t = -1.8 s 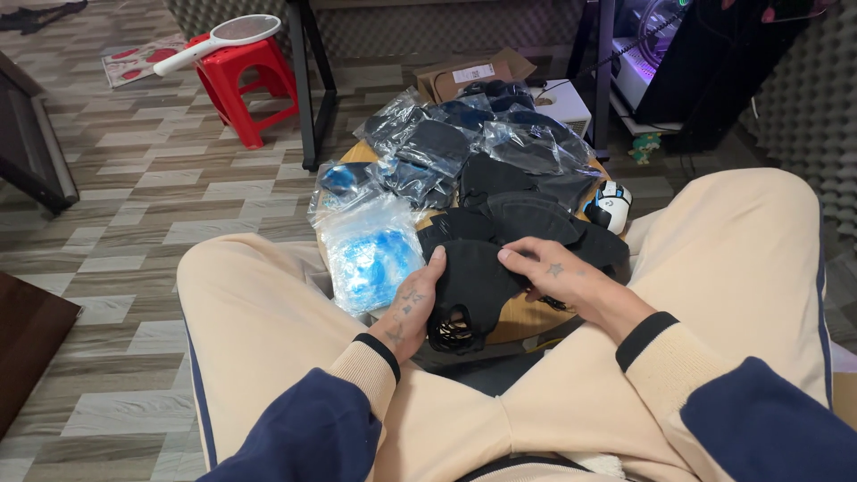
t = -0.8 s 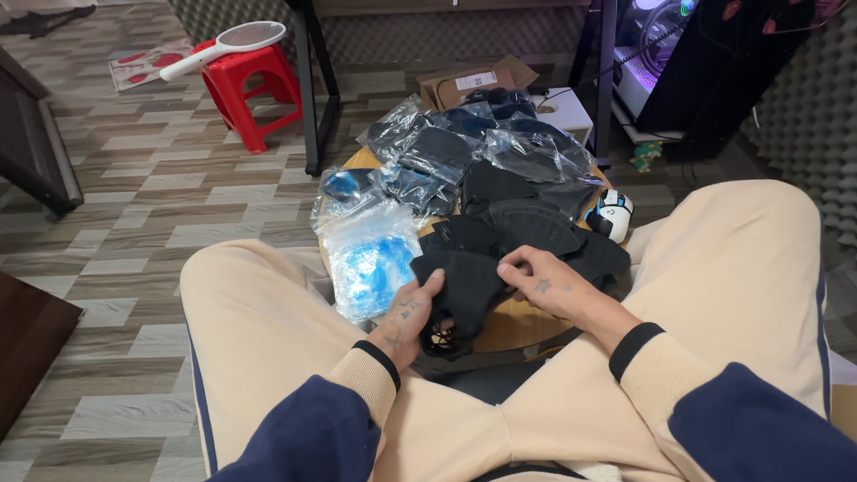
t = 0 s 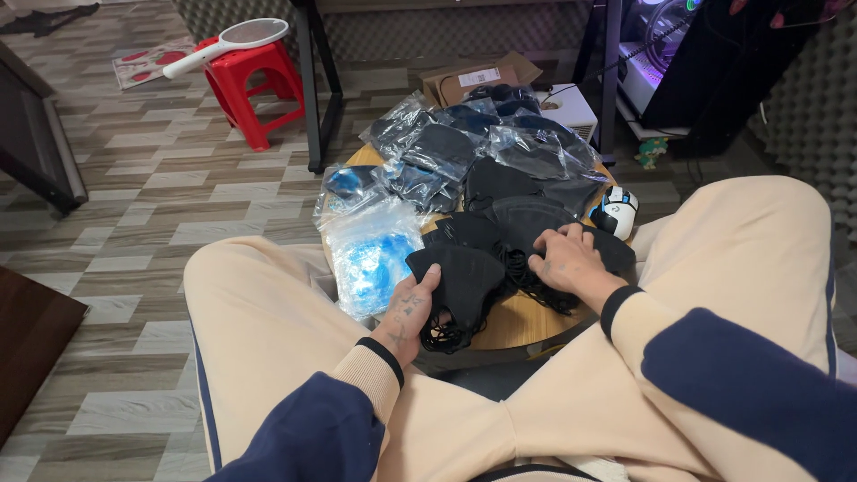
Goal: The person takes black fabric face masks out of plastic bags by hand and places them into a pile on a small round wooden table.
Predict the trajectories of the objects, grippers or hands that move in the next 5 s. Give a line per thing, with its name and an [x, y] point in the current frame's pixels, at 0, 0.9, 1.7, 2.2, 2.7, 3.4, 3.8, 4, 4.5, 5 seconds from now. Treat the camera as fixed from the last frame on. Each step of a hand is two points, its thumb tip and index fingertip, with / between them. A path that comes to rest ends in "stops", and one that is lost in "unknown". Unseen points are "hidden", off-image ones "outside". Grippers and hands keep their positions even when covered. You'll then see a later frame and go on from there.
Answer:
black fabric mask: [537, 222] [543, 225] [478, 275] [477, 276] hidden hidden hidden hidden hidden hidden
black fabric mask: hidden hidden hidden [533, 222] [533, 222] [533, 222] [530, 222] [529, 222] [539, 206] [473, 273]
left hand: [443, 259]/[430, 267] [433, 247]/[418, 255] [474, 255]/[464, 258] [462, 242]/[447, 259] [423, 222]/[455, 225] [443, 253]/[431, 260] [447, 254]/[433, 258] [448, 254]/[432, 258] [437, 250]/[421, 257] [455, 248]/[438, 252]
right hand: [532, 259]/[538, 247] [586, 204]/[579, 199] [511, 264]/[513, 257] [497, 260]/[502, 264] [501, 255]/[495, 265] [536, 243]/[541, 232] [541, 238]/[547, 227] [549, 222]/[557, 211] [588, 186]/[581, 178] [514, 262]/[515, 255]

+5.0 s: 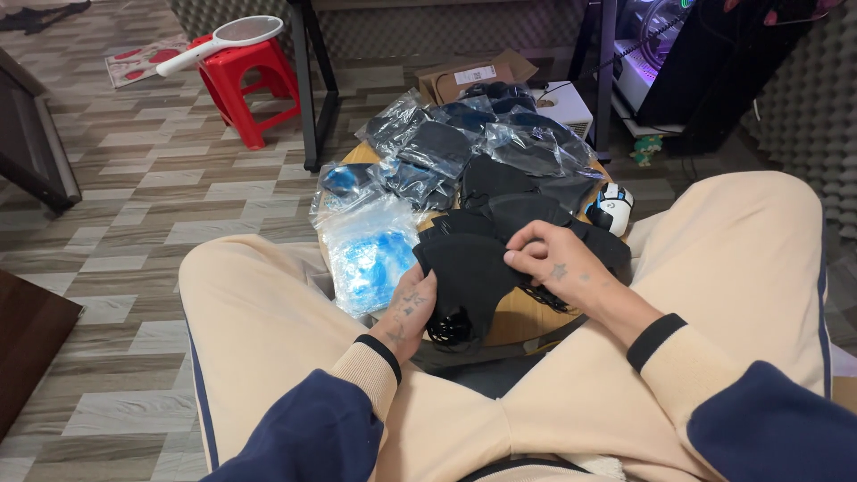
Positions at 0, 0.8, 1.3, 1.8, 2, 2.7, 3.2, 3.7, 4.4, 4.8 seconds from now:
black fabric mask: hidden [528, 217] [528, 217] [528, 217] [528, 217] [528, 222] [543, 214] [475, 275] [478, 277] hidden
left hand: [451, 245]/[434, 249] [462, 239]/[443, 260] [434, 224]/[461, 220] [431, 254]/[417, 263] [437, 252]/[421, 262] [442, 255]/[423, 262] [438, 250]/[423, 254] [466, 253]/[455, 252] [476, 246]/[455, 257] [483, 264]/[468, 260]
right hand: [510, 259]/[511, 252] [503, 257]/[508, 252] [500, 254]/[492, 270] [519, 245]/[527, 236] [528, 243]/[535, 231] [564, 211]/[565, 207] [589, 189]/[586, 189] [519, 258]/[520, 256] [501, 256]/[508, 250] [498, 272]/[502, 259]

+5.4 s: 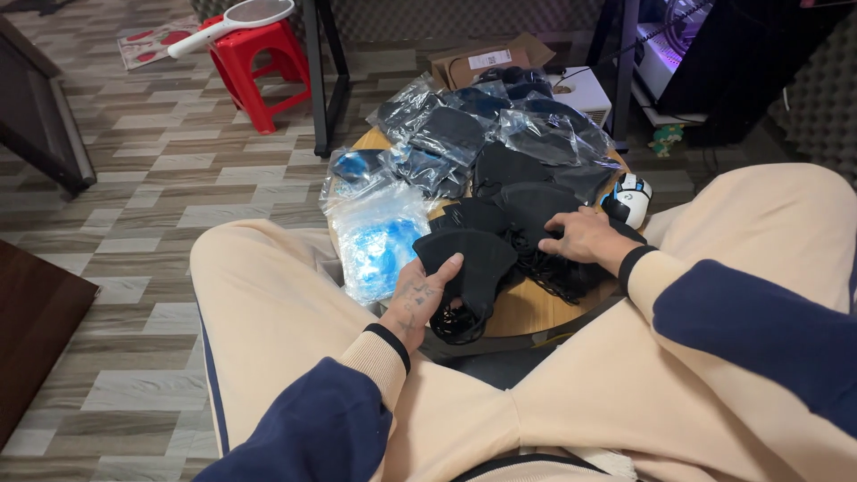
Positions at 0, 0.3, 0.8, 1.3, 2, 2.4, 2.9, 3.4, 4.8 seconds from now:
stack of black fabric masks: [470, 273] [470, 273] [464, 270] [468, 282] [480, 273] [500, 248] [525, 232] [522, 234] [541, 198]
black fabric mask: [537, 208] [539, 209] [563, 209] [482, 261] [486, 262] hidden hidden hidden hidden
clear plastic bag: hidden hidden hidden hidden hidden hidden [388, 244] [385, 244] [479, 258]
left hand: [465, 253]/[441, 255] [467, 253]/[443, 254] [462, 246]/[437, 248] [473, 251]/[453, 242] [471, 234]/[465, 242] [471, 234]/[468, 230] [399, 227]/[385, 229] [366, 231]/[339, 225] [494, 244]/[484, 232]
right hand: [540, 244]/[550, 229] [555, 215]/[563, 209] [610, 186]/[602, 180] [515, 245]/[517, 242] [515, 241]/[523, 227] [509, 227]/[510, 229] [531, 224]/[537, 220] [524, 228]/[536, 221] [549, 204]/[546, 184]

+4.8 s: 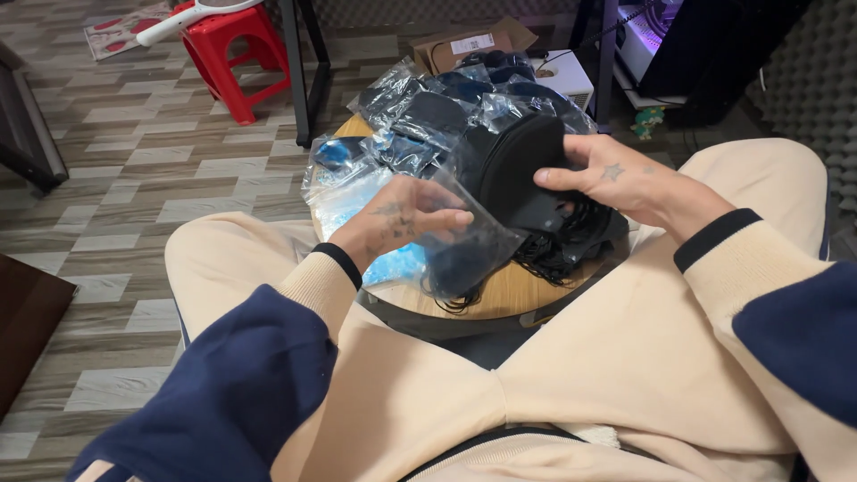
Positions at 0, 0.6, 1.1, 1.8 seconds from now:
stack of black fabric masks: [522, 177] [493, 190] [487, 199] [476, 184]
clear plastic bag: [462, 238] [465, 220] [487, 197] [470, 177]
left hand: [476, 224]/[467, 213] [484, 197]/[471, 195] [463, 137]/[419, 98] [453, 161]/[438, 161]
right hand: [530, 182]/[527, 163] [526, 188]/[526, 173] [503, 198]/[504, 188] [532, 179]/[533, 167]

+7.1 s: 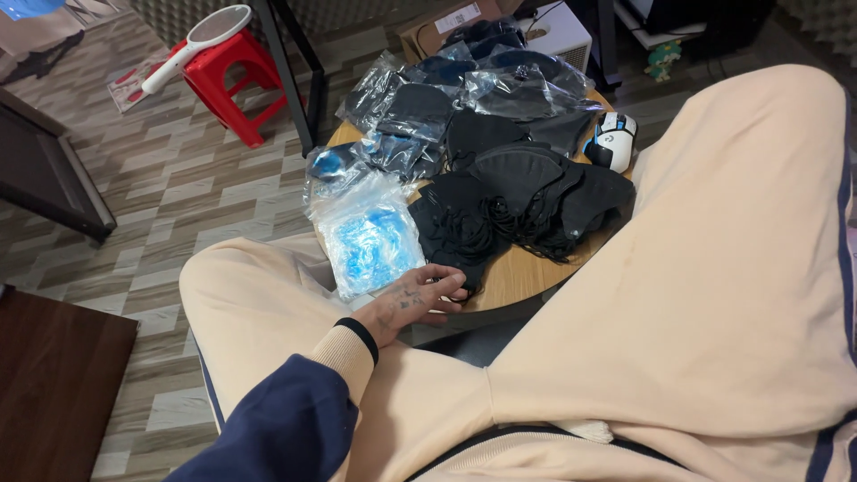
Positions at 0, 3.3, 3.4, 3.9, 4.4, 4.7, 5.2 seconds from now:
thick stack of black fabric masks: hidden hidden hidden hidden [650, 57] [519, 165] [509, 182]
left hand: [465, 276]/[459, 275] [460, 276]/[455, 278] [460, 277]/[456, 278] [457, 271]/[454, 272] [449, 264]/[447, 267] stops

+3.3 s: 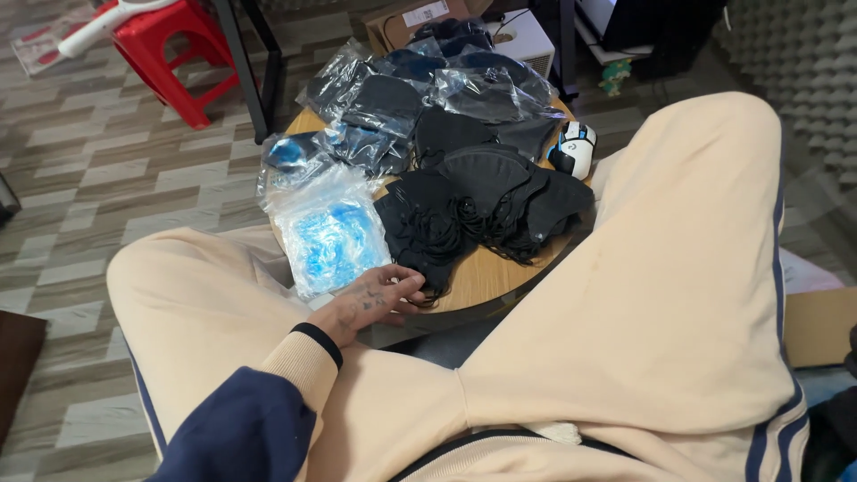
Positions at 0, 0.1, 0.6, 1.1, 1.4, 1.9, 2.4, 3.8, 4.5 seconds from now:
thick stack of black fabric masks: hidden hidden hidden [617, 74] [488, 168] [475, 183] [479, 184] [472, 187] [472, 187]
left hand: [425, 276]/[418, 278] [424, 277]/[419, 278] [421, 271]/[417, 272] [414, 264]/[410, 267] [410, 262]/[412, 268] [415, 264]/[419, 270] [428, 264]/[424, 261] [401, 250]/[393, 255] [404, 247]/[389, 243]

